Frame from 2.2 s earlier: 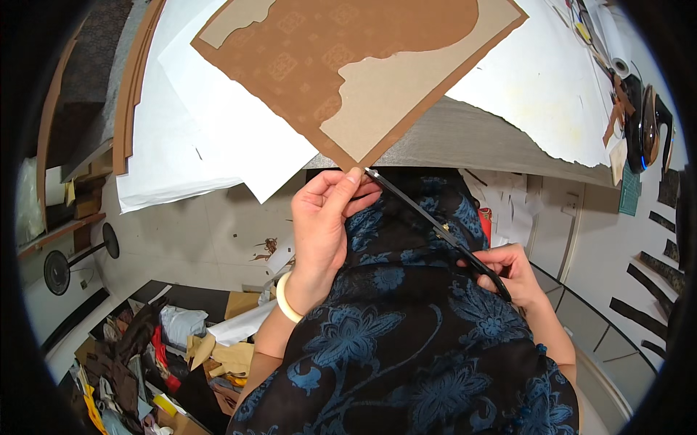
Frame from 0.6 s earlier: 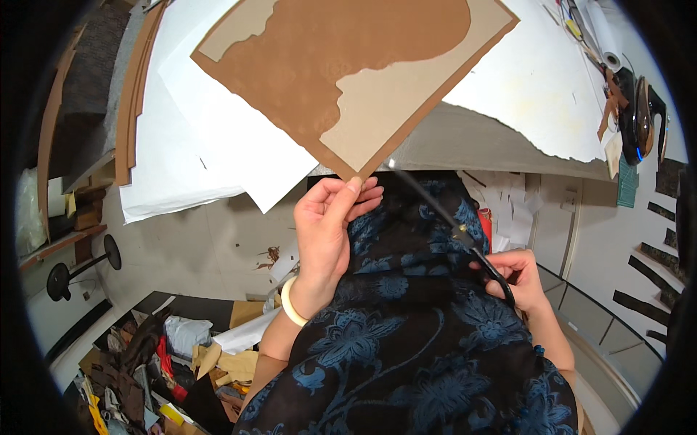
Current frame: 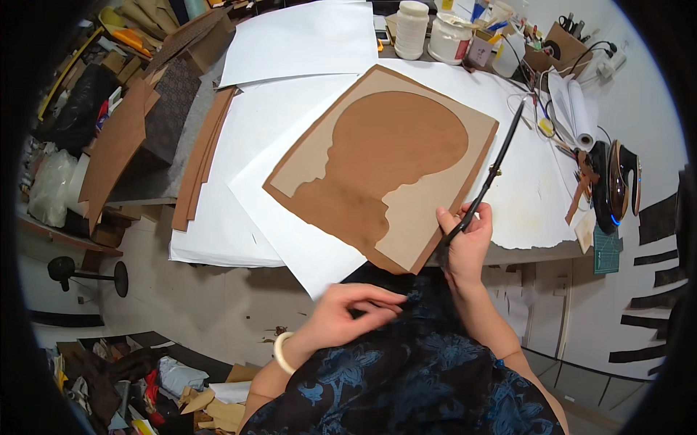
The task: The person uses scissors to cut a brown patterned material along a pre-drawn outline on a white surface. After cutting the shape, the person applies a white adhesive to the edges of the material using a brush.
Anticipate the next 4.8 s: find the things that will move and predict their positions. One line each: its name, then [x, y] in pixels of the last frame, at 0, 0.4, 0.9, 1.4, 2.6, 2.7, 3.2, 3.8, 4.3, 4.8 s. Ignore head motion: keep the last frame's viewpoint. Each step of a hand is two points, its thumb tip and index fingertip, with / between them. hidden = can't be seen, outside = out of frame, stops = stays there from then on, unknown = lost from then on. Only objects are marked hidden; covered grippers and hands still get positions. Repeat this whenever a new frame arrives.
black tailor's scissors: [493, 172] [539, 27] hidden [579, 78] [469, 321] [469, 322] [468, 325] [466, 325] [479, 319] [513, 275]
brown patterned fabric with cardboard template: [379, 169] [447, 140] [453, 64] [410, 162] [402, 176] [402, 177] [402, 178] [403, 178] [401, 172] [390, 174]
white paper sheet: [300, 228] [317, 181] [328, 231] stops
left hand: [378, 300]/[386, 295] [292, 231]/[279, 219] [328, 111]/[330, 96] [365, 217]/[368, 215] [407, 252]/[414, 255] [407, 252]/[414, 255] [408, 252]/[415, 255] [408, 252]/[415, 256] [379, 267]/[373, 250] [367, 236]/[357, 240]
right hand: [437, 210]/[460, 210] [515, 88]/[528, 77] outside [564, 64]/[551, 51] [501, 355]/[488, 335] [499, 356]/[487, 336] [494, 360]/[485, 338] [492, 360]/[485, 338] [509, 357]/[496, 332] [528, 309]/[515, 302]

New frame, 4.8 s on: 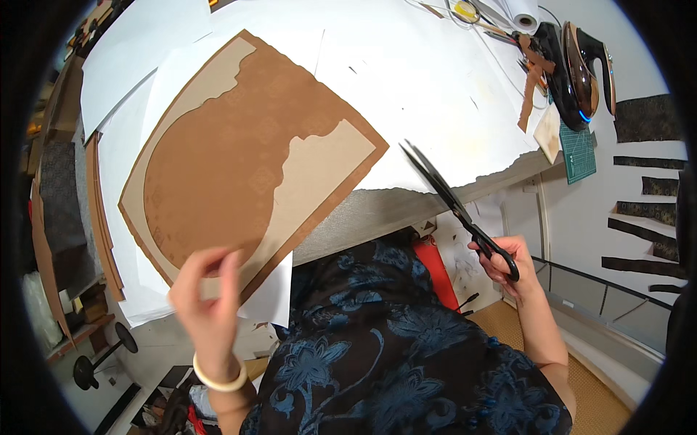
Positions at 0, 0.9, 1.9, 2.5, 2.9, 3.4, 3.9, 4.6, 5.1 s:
black tailor's scissors: [460, 212] [447, 221] [441, 223] [439, 223] [437, 224] [464, 170] [438, 87] [430, 166] [411, 176]
brown patterned fabric with cardboard template: [234, 158] [251, 150] [252, 149] [251, 149] [236, 146] [219, 143] [205, 151] [212, 162] [213, 163]
white paper sheet: [267, 288] [267, 288] [267, 288] [267, 288] [267, 288] [267, 288] [223, 28] [285, 53] [285, 53]
left hand: [235, 255]/[228, 261] [348, 170]/[343, 133] stops
right hand: [487, 259]/[470, 245] [479, 265]/[467, 247] [467, 273]/[458, 253] [465, 268]/[455, 255] [463, 272]/[453, 254] [476, 226]/[483, 202] [460, 136]/[467, 114] [473, 198]/[459, 188] [456, 208]/[442, 198]

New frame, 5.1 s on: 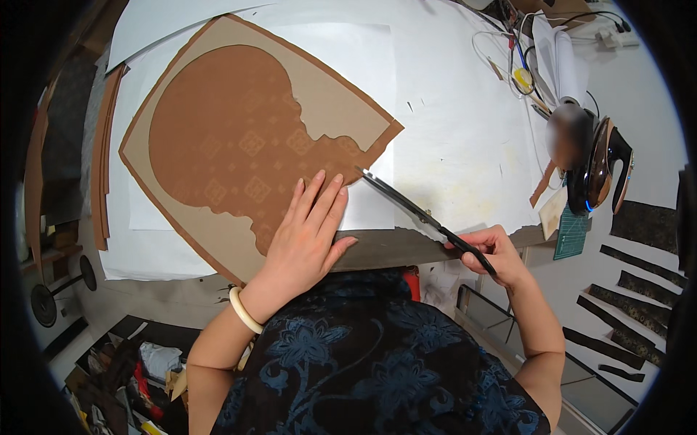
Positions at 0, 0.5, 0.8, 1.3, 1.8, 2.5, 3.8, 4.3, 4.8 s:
black tailor's scissors: [428, 219] [408, 220] [405, 221] [402, 223] [404, 219] [412, 212] [427, 168] [425, 162] [421, 167]
right hand: [458, 260]/[447, 246] [436, 264]/[424, 254] [432, 268]/[420, 257] [429, 272]/[418, 262] [430, 266]/[417, 258] [437, 252]/[428, 243] [470, 195]/[460, 187] [470, 187]/[460, 179] [466, 194]/[454, 183]

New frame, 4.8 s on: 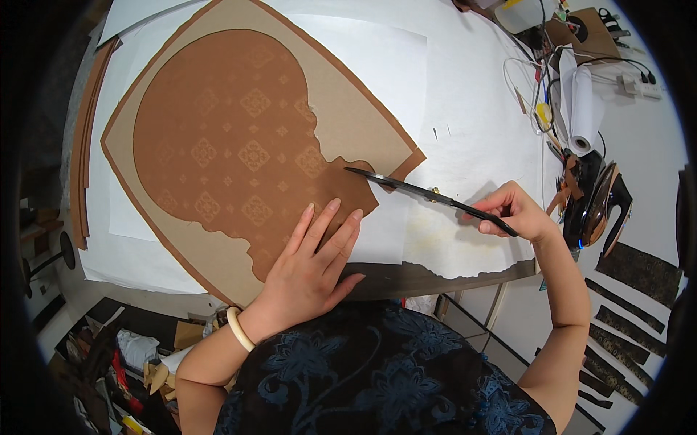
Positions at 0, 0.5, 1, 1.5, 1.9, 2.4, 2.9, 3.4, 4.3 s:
black tailor's scissors: [433, 196] [420, 216] [404, 231] [397, 238] [394, 242] [427, 201] [433, 168] [434, 162] [431, 151]
right hand: [476, 233]/[464, 216] [456, 253]/[443, 245] [439, 274]/[422, 271] [428, 281]/[411, 278] [424, 286]/[407, 282] [471, 235]/[458, 231] [485, 199]/[474, 185] [487, 192]/[476, 174] [486, 175]/[475, 158]

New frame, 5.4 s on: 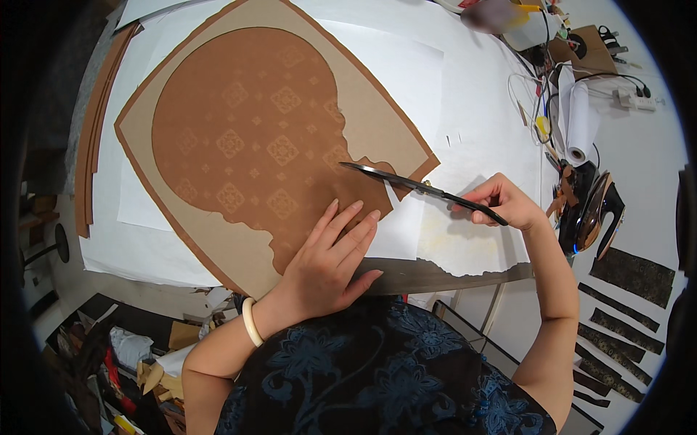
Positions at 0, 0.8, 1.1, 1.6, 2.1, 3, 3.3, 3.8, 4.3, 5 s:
black tailor's scissors: [425, 188] [401, 219] [385, 226] [373, 228] [365, 230] [356, 226] [357, 225] [363, 219] [356, 220] [347, 219]
right hand: [466, 224]/[453, 209] [432, 263]/[416, 257] [412, 270]/[395, 269] [395, 276]/[377, 276] [384, 282]/[362, 279] [362, 277]/[343, 271] [364, 275]/[349, 273] [372, 268]/[361, 273] [363, 266]/[351, 271] [355, 258]/[333, 263]

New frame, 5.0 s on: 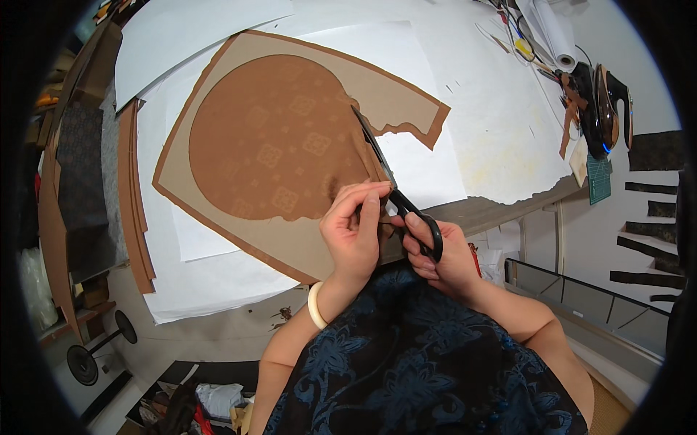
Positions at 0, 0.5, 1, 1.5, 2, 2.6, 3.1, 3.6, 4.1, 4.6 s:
black tailor's scissors: [390, 183] [384, 184] [396, 162] [399, 159] [395, 154] [385, 149] [375, 140] [376, 140] [376, 140] [375, 134]
left hand: [372, 195]/[386, 189] [367, 197]/[382, 192] [371, 196]/[384, 192] [372, 196]/[386, 194] [375, 198]/[385, 196] [376, 199]/[385, 197] [378, 200]/[386, 202] [378, 197]/[381, 171] [357, 158]/[355, 153] [356, 163]/[355, 161]
right hand: [410, 213]/[392, 227] [399, 216]/[378, 227] [421, 200]/[409, 210] [428, 195]/[425, 210] [423, 190]/[414, 198] [410, 183]/[404, 199] [400, 172]/[388, 186] [404, 171]/[398, 190] [405, 172]/[390, 185] [406, 169]/[393, 180]

